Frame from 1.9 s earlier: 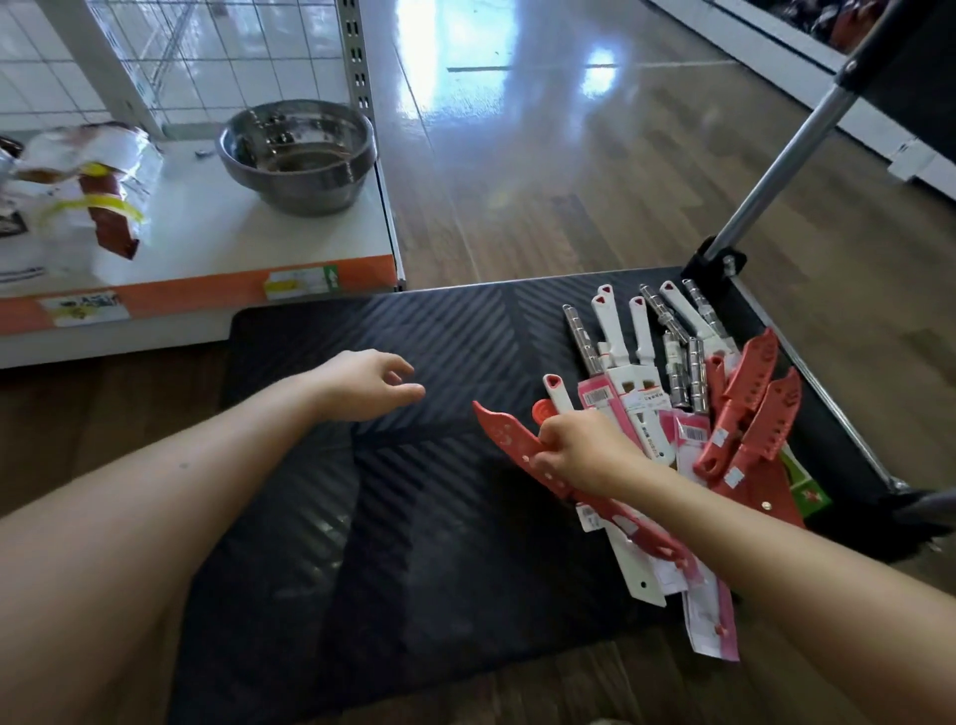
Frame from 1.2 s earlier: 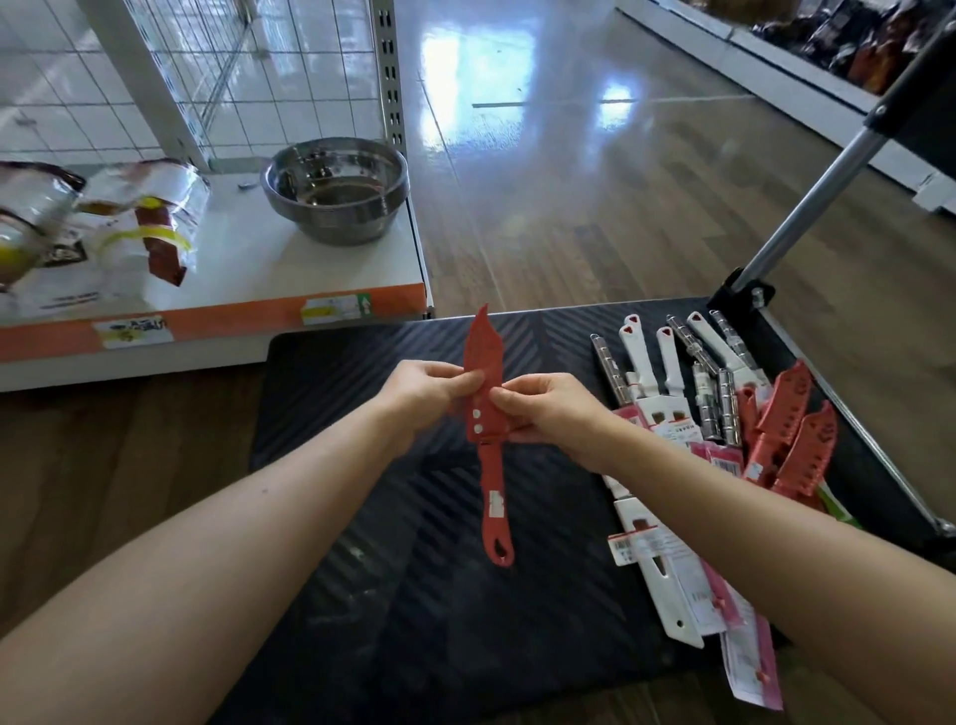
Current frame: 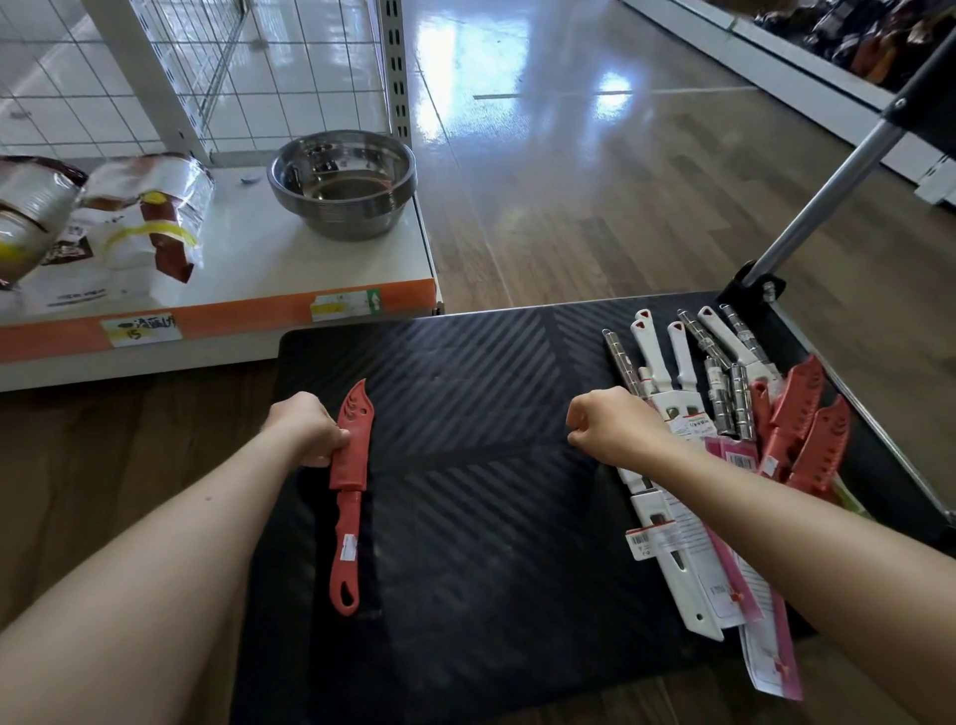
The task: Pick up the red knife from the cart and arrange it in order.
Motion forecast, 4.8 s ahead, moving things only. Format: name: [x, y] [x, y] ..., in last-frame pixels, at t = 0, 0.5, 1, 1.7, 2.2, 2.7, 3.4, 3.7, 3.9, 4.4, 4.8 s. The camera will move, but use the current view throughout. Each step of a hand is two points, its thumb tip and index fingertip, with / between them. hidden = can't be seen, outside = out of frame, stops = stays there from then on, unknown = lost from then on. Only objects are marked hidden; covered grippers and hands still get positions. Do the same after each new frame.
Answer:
red sheathed knife: [790, 423] [790, 423] [790, 423] [790, 423] [790, 423] [800, 426] [724, 397] [618, 385] [536, 387] [405, 492] [395, 484]
red sheathed knife: [816, 460] [816, 460] [816, 460] [851, 491] [849, 475] [859, 469] [820, 447] [697, 421] [608, 417] [450, 451] [419, 472]
left hand: [352, 434]/[340, 436] [365, 401]/[360, 398] [625, 434]/[631, 385] [695, 465]/[703, 401] [769, 441]/[729, 423] [799, 460]/[757, 447] [723, 427]/[698, 434] [619, 415]/[605, 429] [536, 412]/[524, 426] [413, 525]/[409, 527] [403, 503]/[396, 518]
right hand: [574, 426]/[565, 425] [585, 429]/[576, 432] [745, 452]/[742, 454] [812, 480]/[826, 504] [825, 445]/[836, 481] [822, 437]/[832, 458] [792, 394]/[785, 414] [675, 364]/[680, 378] [591, 355]/[602, 368] [458, 385]/[461, 394] [427, 398]/[433, 405]

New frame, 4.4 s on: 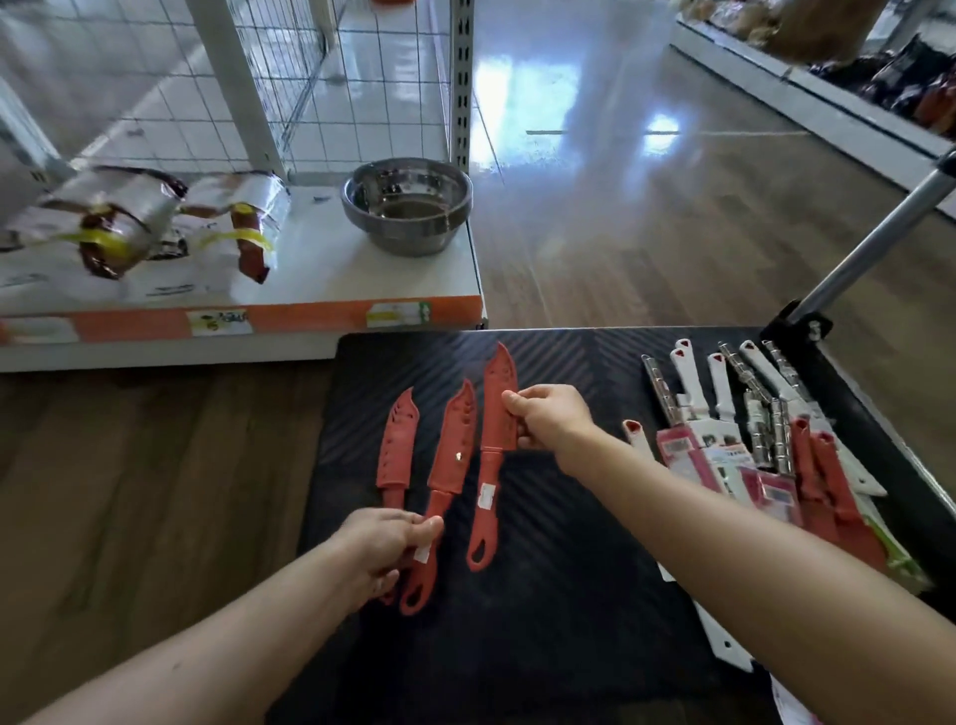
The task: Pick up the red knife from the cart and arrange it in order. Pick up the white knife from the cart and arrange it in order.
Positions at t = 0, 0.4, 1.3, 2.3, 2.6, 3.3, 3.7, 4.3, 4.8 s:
red sheathed knife: [444, 487] [433, 478] [410, 480] [422, 454] stops
red sheathed knife: [494, 447] [464, 463] [426, 480] [464, 456] stops
white sheathed knife: [710, 620] [710, 620] [710, 620] [710, 620] [710, 620] [710, 620] [695, 546] [675, 468] [583, 356]
left hand: [449, 519]/[444, 522] [441, 499]/[433, 512] [432, 507]/[419, 511] [527, 407]/[512, 370] [618, 441]/[610, 406] [669, 483]/[700, 451] [666, 497]/[686, 484] [612, 441]/[617, 436] [542, 365]/[539, 364]
right hand: [500, 394]/[501, 403] [470, 403]/[473, 411] [421, 430]/[433, 434] [543, 426]/[540, 403] [677, 447]/[671, 438] [710, 470]/[711, 464] [737, 475]/[730, 468] [717, 421]/[712, 418] [701, 390]/[705, 400]

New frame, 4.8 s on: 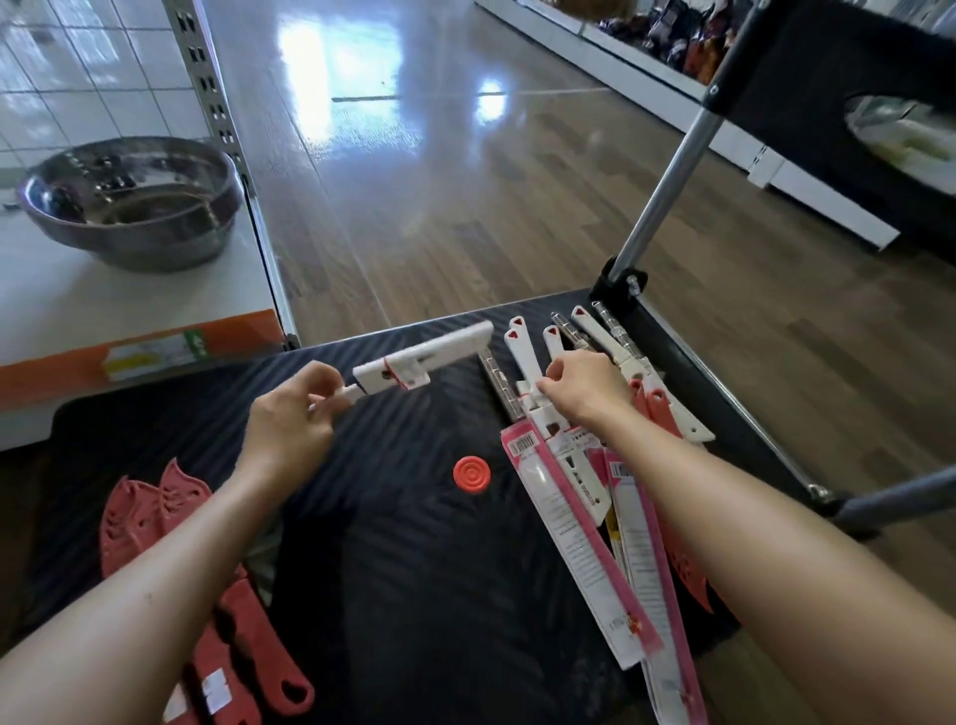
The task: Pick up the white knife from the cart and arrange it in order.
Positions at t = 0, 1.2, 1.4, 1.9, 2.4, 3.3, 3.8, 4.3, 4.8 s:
white sheathed knife: [385, 374] [352, 444] [360, 486] [356, 553] [359, 547] [368, 556] stops
white sheathed knife: [550, 411] [450, 432] [418, 498] [403, 519] [398, 531] [404, 539] stops
white sheathed knife: [521, 330] [521, 330] [521, 330] [521, 330] [521, 330] [521, 330] [527, 398] [521, 403] [426, 362]
white sheathed knife: [554, 342] [554, 342] [554, 342] [554, 342] [554, 342] [554, 342] [569, 410] [569, 410] [533, 375]
left hand: [349, 389]/[346, 388] [375, 449]/[360, 461] [384, 487]/[370, 502] [375, 560]/[364, 564] [354, 544]/[361, 540] [438, 434]/[439, 421] [511, 339]/[523, 323] [522, 350]/[539, 347] [393, 324]/[409, 324]
right hand: [538, 372]/[546, 380] [448, 452]/[442, 462] [440, 518]/[417, 536] [424, 541]/[408, 564] [421, 573]/[395, 585] [563, 381]/[560, 381] [557, 341]/[569, 344] [548, 323]/[556, 341] [475, 291]/[484, 298]

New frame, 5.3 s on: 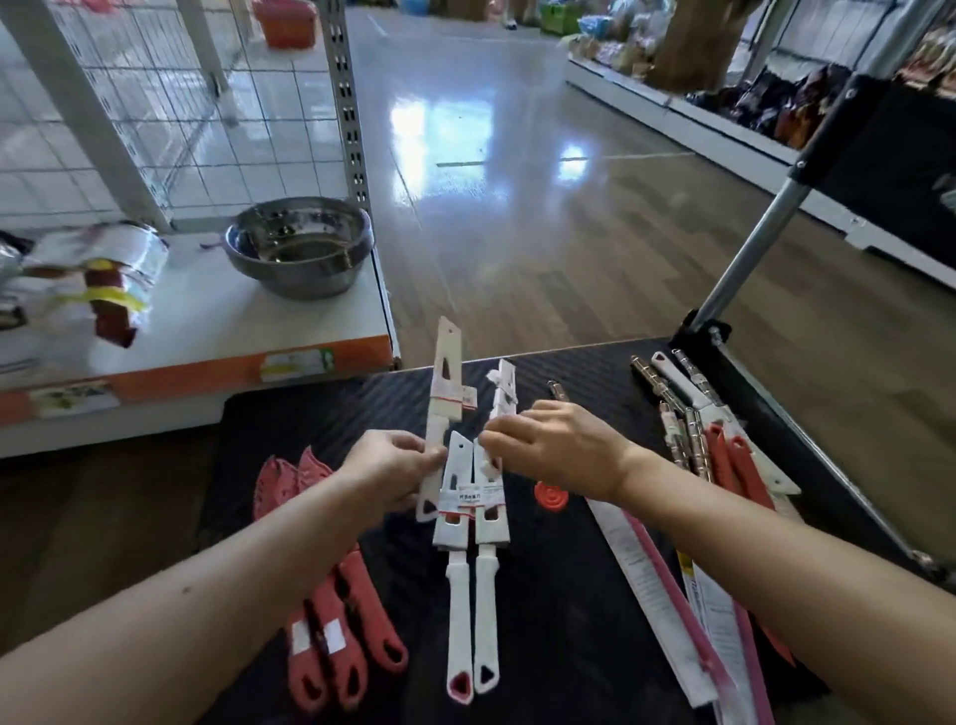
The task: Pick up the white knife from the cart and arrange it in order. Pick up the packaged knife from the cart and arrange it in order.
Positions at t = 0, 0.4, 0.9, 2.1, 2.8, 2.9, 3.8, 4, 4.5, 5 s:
white sheathed knife: [441, 411] [442, 508] [440, 543] [460, 473] stops
white sheathed knife: [500, 419] [457, 512] [472, 571] [543, 562] stops
knife in pink package: [635, 553] [635, 553] [635, 553] [637, 554] [628, 552] [628, 552] [631, 552] [629, 554] [612, 545] [569, 544]
knife in pink package: [720, 613] [720, 613] [720, 613] [720, 613] [724, 587] [722, 587] [715, 588] [715, 590] [693, 571] [612, 562]
left hand: [448, 449]/[444, 455] [461, 555]/[454, 562] [442, 594]/[427, 611] [584, 454]/[594, 443] [607, 449]/[602, 436] [606, 443]/[602, 432] [616, 443]/[612, 434] [610, 436]/[607, 433] [594, 434]/[596, 429] [570, 446]/[565, 440]
right hand: [503, 441]/[485, 440] [478, 554]/[467, 569] [490, 626]/[476, 636] [713, 455]/[717, 454] [660, 448]/[694, 455] [657, 449]/[689, 459] [660, 446]/[681, 472] [658, 453]/[680, 483] [648, 421]/[653, 447] [562, 426]/[577, 445]

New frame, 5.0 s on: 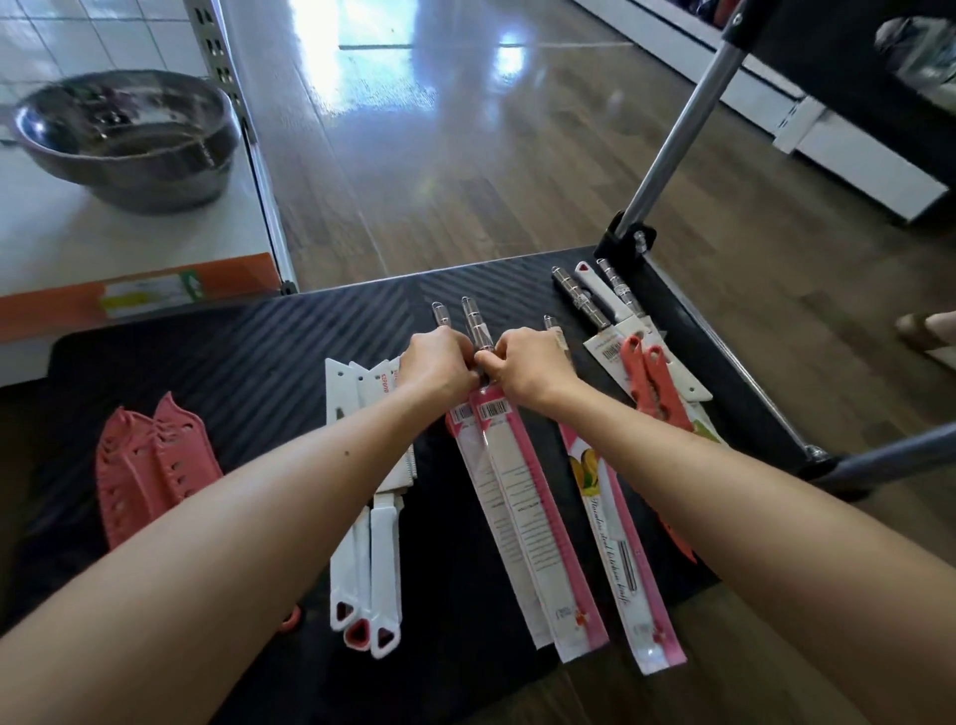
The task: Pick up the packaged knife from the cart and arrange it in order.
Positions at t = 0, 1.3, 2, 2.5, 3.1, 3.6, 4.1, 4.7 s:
red sheathed knife: [668, 392] [668, 392] [668, 392] [698, 446] [677, 445] [577, 407] [518, 388] [306, 437]
knife in pink package: [600, 508] [600, 508] [600, 508] [602, 504] [594, 500] [518, 498] [505, 514] [481, 549]
left hand: [484, 368]/[480, 362] [512, 357]/[503, 326] [558, 382]/[594, 352] [557, 384]/[588, 381] [530, 382]/[555, 384] [486, 364]/[520, 356] [464, 383]/[505, 360] [206, 364]/[216, 358]
right hand: [474, 347]/[493, 367] [548, 349]/[554, 357] [587, 391]/[591, 398] [673, 378]/[681, 382] [625, 378]/[642, 384] [545, 321]/[548, 343] [488, 314]/[485, 343] [272, 356]/[291, 387]

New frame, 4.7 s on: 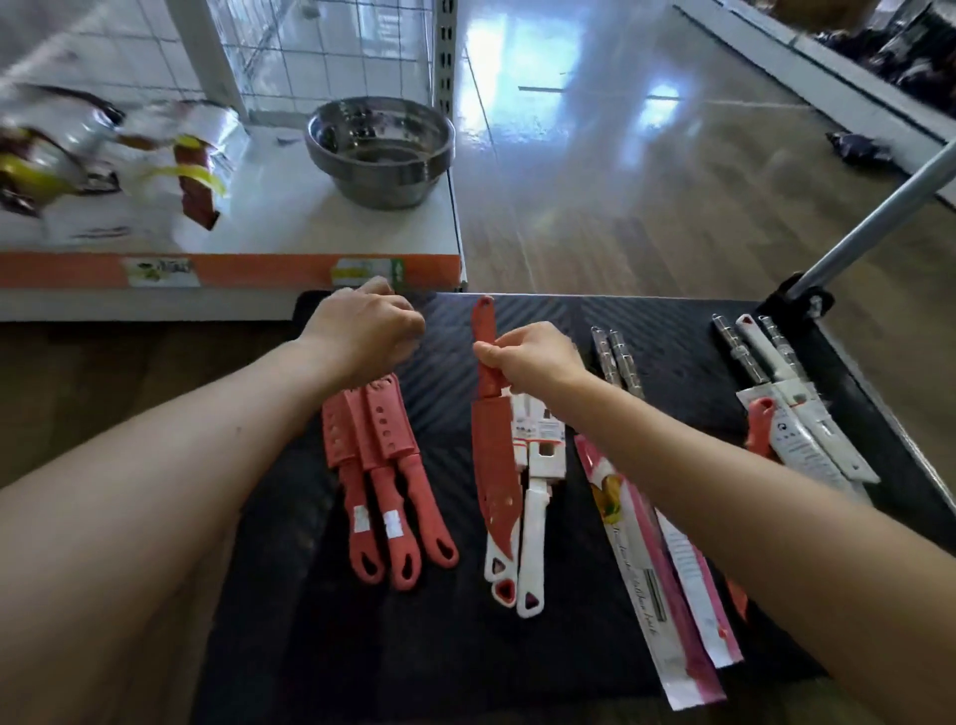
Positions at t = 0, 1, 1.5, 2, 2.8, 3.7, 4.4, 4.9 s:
red sheathed knife: [491, 411] [407, 442] [411, 445] [363, 410] [386, 451] [382, 399] [382, 399] hidden
red sheathed knife: [757, 433] [757, 433] [757, 433] [757, 433] [757, 433] [752, 494] [748, 487] [769, 448]
left hand: [422, 334]/[423, 331] [362, 366]/[381, 344] [395, 406]/[426, 388] [311, 405]/[313, 386] [416, 465]/[376, 500] [663, 424]/[663, 386] [686, 395]/[682, 373] [740, 373]/[767, 347]
right hand: [474, 339]/[478, 368] [379, 390]/[388, 394] [442, 373]/[436, 374] [449, 353]/[440, 364] [438, 386]/[431, 391] [774, 446]/[755, 430] [776, 446]/[751, 439] [810, 418]/[782, 396]

